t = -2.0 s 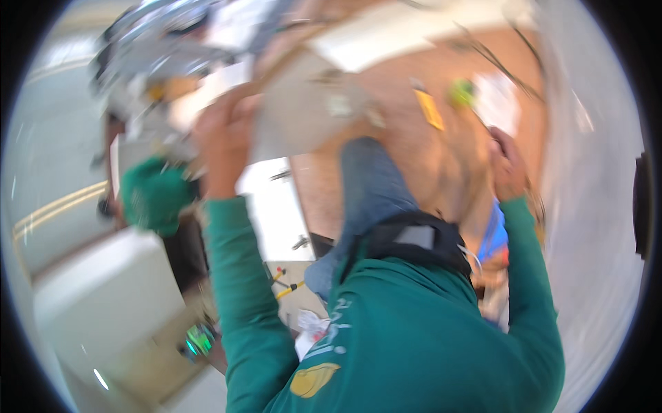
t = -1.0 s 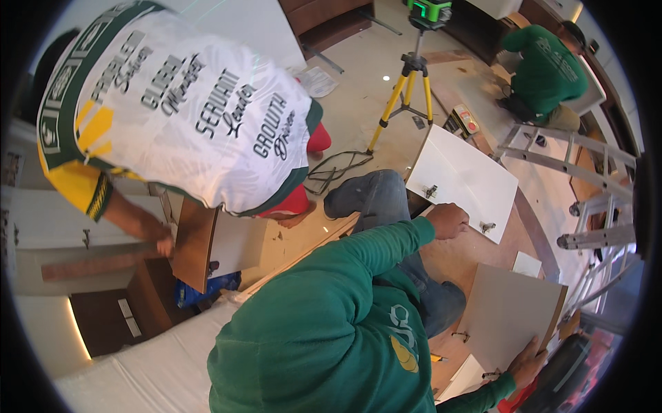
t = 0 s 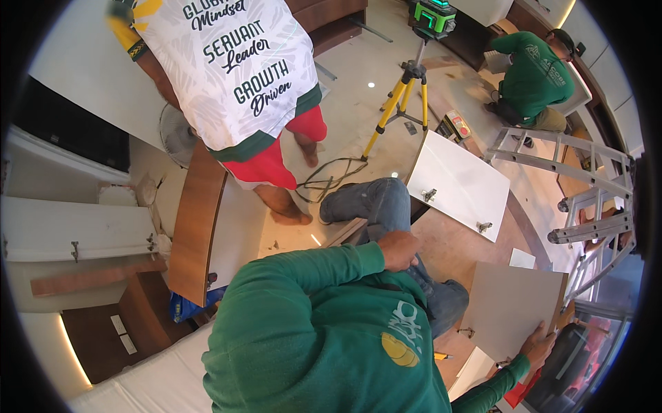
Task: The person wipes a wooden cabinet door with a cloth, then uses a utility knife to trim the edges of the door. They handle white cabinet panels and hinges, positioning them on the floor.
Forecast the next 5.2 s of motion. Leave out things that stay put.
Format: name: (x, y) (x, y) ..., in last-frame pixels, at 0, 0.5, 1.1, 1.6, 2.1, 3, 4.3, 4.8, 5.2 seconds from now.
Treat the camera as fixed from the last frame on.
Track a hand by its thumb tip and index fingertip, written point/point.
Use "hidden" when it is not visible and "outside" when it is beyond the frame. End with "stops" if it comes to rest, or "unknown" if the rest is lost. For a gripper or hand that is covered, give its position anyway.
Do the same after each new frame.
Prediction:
grey and white cabinet door with hinges: (513, 310) (511, 311) (507, 313) (509, 313) (511, 308) (511, 308) (537, 332) (509, 323) (477, 311)
left hand: (411, 262)/(404, 257) (381, 272)/(376, 266) (383, 238)/(368, 201) (385, 236)/(370, 201) (382, 234)/(368, 198) (380, 231)/(368, 195) (292, 210)/(289, 203) (335, 198)/(330, 193) (325, 191)/(317, 187)
right hand: (543, 321)/(549, 333) (541, 326)/(552, 336) (535, 329)/(544, 341) (537, 326)/(545, 339) (532, 328)/(540, 339) (527, 332)/(537, 341) (545, 364)/(533, 373) (488, 372)/(471, 371) (454, 360)/(436, 355)

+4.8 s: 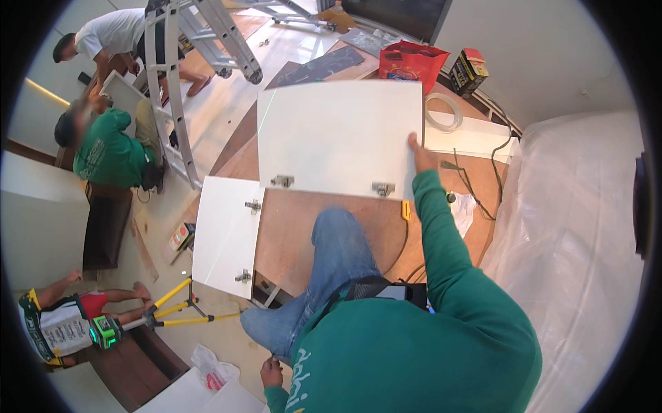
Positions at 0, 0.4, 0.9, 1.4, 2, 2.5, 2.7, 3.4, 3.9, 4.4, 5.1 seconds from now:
grey and white cabinet door with hinges: (341, 137) (343, 172) (334, 164) (342, 146) (334, 147) (317, 134) stops
brown and white cabinet door with hinges: (228, 236) (228, 236) (228, 236) (228, 236) (228, 236) (228, 236) (228, 236) (228, 236) (227, 238) (226, 241) (198, 225)
left hand: (275, 359)/(274, 358) (273, 365)/(274, 366) (266, 364)/(270, 364) (265, 361)/(267, 360) (272, 365)/(272, 365) (277, 367)/(272, 365) (278, 361)/(276, 355) (212, 314)/(219, 314) (218, 280)/(227, 285) (223, 283)/(224, 283) (183, 234)/(181, 235)
right hand: (408, 135)/(414, 149) (406, 177)/(407, 192) (403, 177)/(401, 190) (400, 172)/(396, 189) (395, 168)/(387, 184) (387, 139)/(382, 145) (386, 161)/(385, 163) (392, 229)/(394, 228) (425, 235)/(422, 236) (433, 236)/(438, 226) (242, 232)/(229, 205)

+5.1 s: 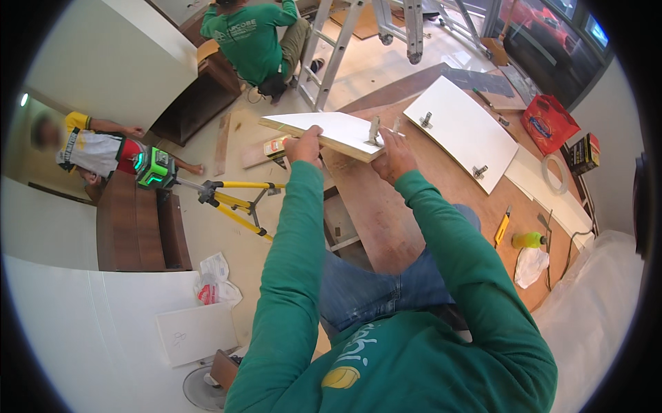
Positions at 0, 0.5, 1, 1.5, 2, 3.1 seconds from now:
brown and white cabinet door with hinges: (331, 132) (347, 113) (390, 136) (417, 144) (423, 153) (425, 146)
left hand: (316, 128)/(308, 130) (339, 83)/(326, 93) (279, 110)/(299, 102) (344, 101)/(346, 100) (363, 106)/(355, 108) (371, 103)/(348, 100)
right hand: (376, 161)/(381, 129) (379, 122)/(383, 106) (441, 124)/(444, 114) (475, 143)/(476, 131) (482, 141)/(485, 134) (488, 137)/(488, 133)

